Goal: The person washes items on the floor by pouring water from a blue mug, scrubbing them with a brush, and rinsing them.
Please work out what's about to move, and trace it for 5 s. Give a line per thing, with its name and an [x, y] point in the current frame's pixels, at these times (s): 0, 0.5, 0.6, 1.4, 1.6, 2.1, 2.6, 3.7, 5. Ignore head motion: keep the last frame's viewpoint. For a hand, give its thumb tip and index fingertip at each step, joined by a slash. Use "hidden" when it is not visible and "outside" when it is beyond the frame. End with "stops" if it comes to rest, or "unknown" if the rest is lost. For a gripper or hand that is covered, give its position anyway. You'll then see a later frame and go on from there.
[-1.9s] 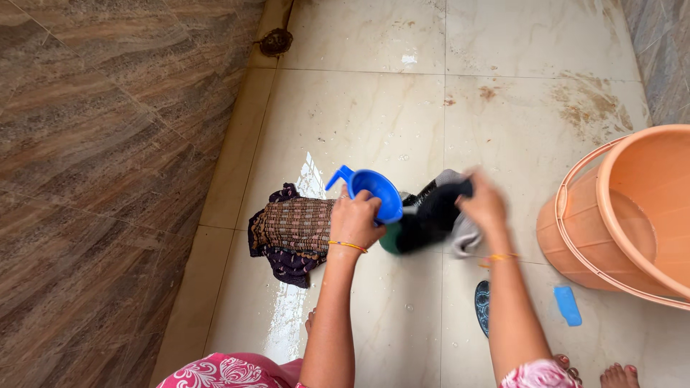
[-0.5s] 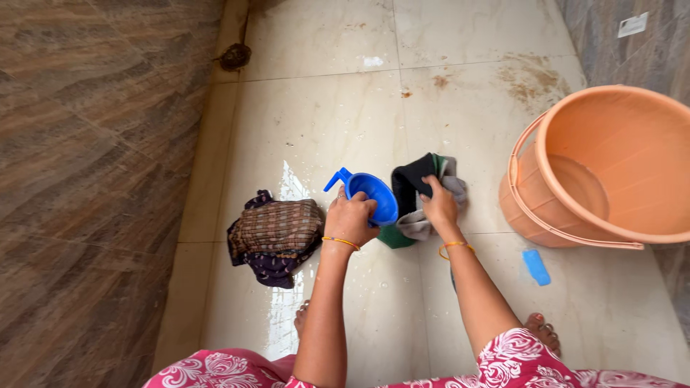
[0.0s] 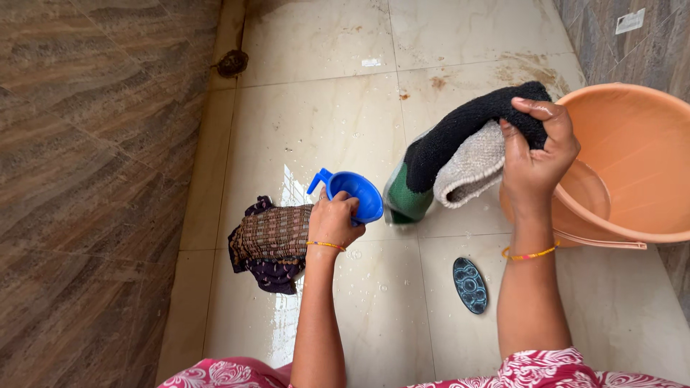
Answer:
blue plastic mug: [355, 196] [384, 208] [384, 214] [378, 187] [375, 192] [427, 194] [419, 213] hidden [499, 159]
green, black and grey towel: [458, 154] [441, 199] [443, 201] [451, 221] [451, 221] [451, 221] [451, 221] [451, 221] [493, 200]
left hand: [359, 227]/[352, 216] [381, 237]/[383, 223] [387, 239]/[393, 227] [387, 217]/[381, 209] [384, 216]/[373, 210] [406, 204]/[382, 181] [437, 214]/[428, 192] [422, 239]/[434, 215] [421, 223]/[423, 217]
right hand: [503, 125]/[518, 112] [420, 225]/[427, 206] [417, 217]/[427, 196] [438, 168]/[432, 175] [426, 171]/[436, 169] [446, 196]/[444, 183] [457, 188]/[451, 195] [530, 195]/[531, 191] [511, 181]/[490, 178]

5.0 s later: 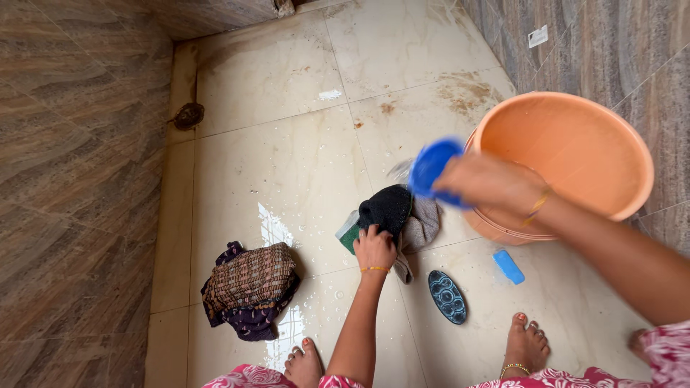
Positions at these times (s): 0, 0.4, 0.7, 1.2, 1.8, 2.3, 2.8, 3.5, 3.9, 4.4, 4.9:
blue plastic mug: [439, 172] [439, 221] [416, 228] [439, 204] [428, 208] [446, 173] [406, 216] [444, 162] [406, 205] [430, 178] [434, 180]
green, black and grey towel: [390, 221] [381, 205] [376, 203] [382, 204] [377, 209] [375, 166] [358, 215] [385, 134] [375, 214] [388, 203] [380, 210]
left hand: [389, 243]/[390, 236] [403, 230]/[396, 206] [399, 230]/[395, 209] [389, 228]/[377, 207] [380, 218]/[379, 212] [367, 188]/[360, 172] [384, 251]/[380, 226] [358, 195]/[361, 159] [372, 246]/[380, 221] [358, 207]/[368, 191] [338, 230]/[334, 208]
right hand: [453, 191]/[435, 191] [453, 230]/[442, 231] [425, 243]/[420, 244] [453, 216]/[439, 217] [438, 217]/[425, 217] [459, 183]/[439, 180] [418, 230]/[410, 235] [455, 176]/[437, 176] [417, 221]/[411, 224] [444, 197]/[435, 197] [435, 205]/[427, 208]

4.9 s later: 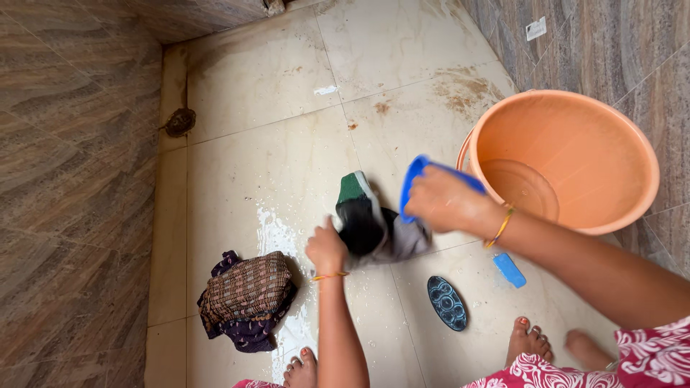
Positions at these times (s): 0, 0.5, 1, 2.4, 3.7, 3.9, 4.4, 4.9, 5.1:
blue plastic mug: [429, 188] [461, 151] [513, 198] [529, 189] [420, 178] [374, 227] [357, 267] [323, 246] [336, 242]
green, black and grey towel: [372, 224] [351, 232] [352, 230] [344, 249] stops
left hand: [333, 237]/[328, 215] [377, 223]/[375, 210] [376, 259]/[362, 239] [370, 281]/[365, 250] [392, 229]/[343, 173] [366, 241]/[353, 221] [364, 271]/[364, 263] [332, 261]/[329, 253] [341, 258]/[338, 250]
right hand: [431, 214]/[423, 217] [456, 189]/[453, 180] [510, 195]/[503, 183] [491, 193]/[495, 190] [454, 168]/[441, 165] [394, 213]/[378, 208] [375, 219]/[371, 225] [367, 209]/[367, 201] [365, 249]/[336, 231]

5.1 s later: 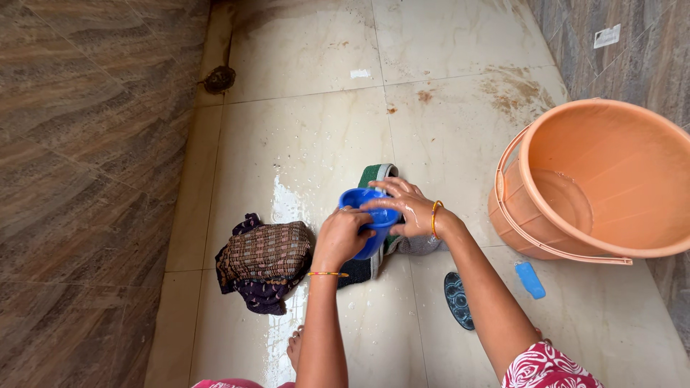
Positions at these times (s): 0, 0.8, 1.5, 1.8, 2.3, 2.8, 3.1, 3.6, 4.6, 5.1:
blue plastic mug: [369, 217] [448, 230] [459, 215] [463, 227] [471, 225] [426, 235] [431, 226] [451, 230] [487, 201] [466, 217]
green, black and grey towel: [386, 237] [378, 222] [377, 219] [379, 222] [387, 220] [370, 221] [370, 220] [373, 222] [404, 195] [381, 204]
left hand: [372, 233]/[370, 225] [384, 227]/[381, 217] [382, 247]/[365, 225] [380, 246]/[372, 232] [338, 225]/[339, 219] [385, 225]/[379, 208] [381, 218]/[385, 200] [365, 223]/[361, 214] [373, 181]/[374, 176] [386, 224]/[362, 203]
right hand: [396, 229]/[369, 206] [448, 235]/[434, 230] [469, 227]/[458, 219] [475, 237]/[465, 228] [481, 236]/[470, 226] [432, 243]/[423, 241] [441, 242]/[432, 238] [462, 239]/[452, 236] [489, 201]/[482, 190] [469, 223]/[465, 215]

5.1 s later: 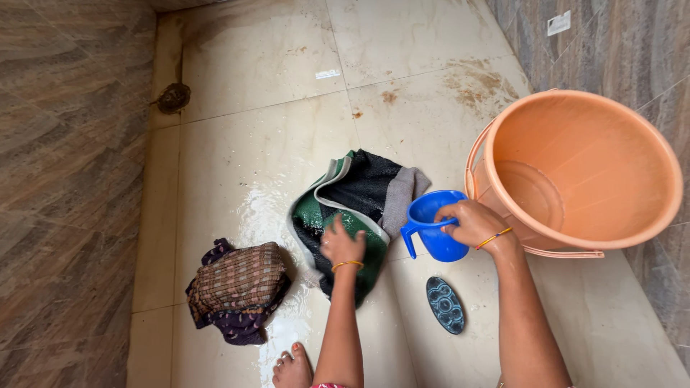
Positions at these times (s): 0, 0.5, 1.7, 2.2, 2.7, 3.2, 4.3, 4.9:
blue plastic mug: [440, 224] [447, 228] [459, 242] [420, 240] [436, 237] [468, 230] [363, 241] [418, 204]
green, black and grey towel: [354, 218] [351, 219] [361, 217] [361, 216] [364, 216] [341, 206] [333, 229] [334, 220]
left hand: [363, 234]/[337, 215] [376, 254]/[381, 227] [381, 252]/[377, 241] [364, 240]/[357, 228] [354, 241]/[349, 236] [335, 188]/[328, 171] [343, 241]/[325, 224] [302, 190]/[297, 185]
right hand: [444, 231]/[439, 222] [454, 237]/[447, 228] [460, 246]/[451, 241] [428, 250]/[423, 245] [445, 242]/[438, 232] [472, 232]/[468, 221] [372, 251]/[365, 249] [419, 211]/[416, 204]

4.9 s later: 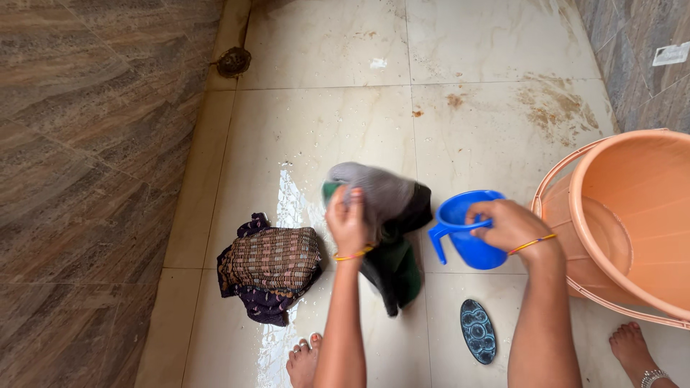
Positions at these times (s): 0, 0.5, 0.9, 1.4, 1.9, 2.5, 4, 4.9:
blue plastic mug: [473, 228] [438, 249] [455, 231] [505, 230] [492, 261] [460, 253] [469, 241] [518, 184]
green, black and grey towel: [383, 226] [373, 231] [372, 231] [405, 197] [395, 225] [396, 216] [395, 223] [394, 226]
left hand: [356, 189]/[351, 182] [390, 229]/[357, 218] [384, 228]/[372, 214] [378, 163]/[352, 158] [370, 284]/[362, 280] [418, 247]/[413, 214] [371, 230]/[336, 216] [403, 250]/[401, 217]
right hand: [475, 236]/[472, 227] [432, 257]/[427, 248] [456, 241]/[452, 231] [509, 236]/[508, 221] [492, 264]/[492, 252] [454, 258]/[453, 249] [465, 249]/[466, 241] [512, 209]/[509, 201]

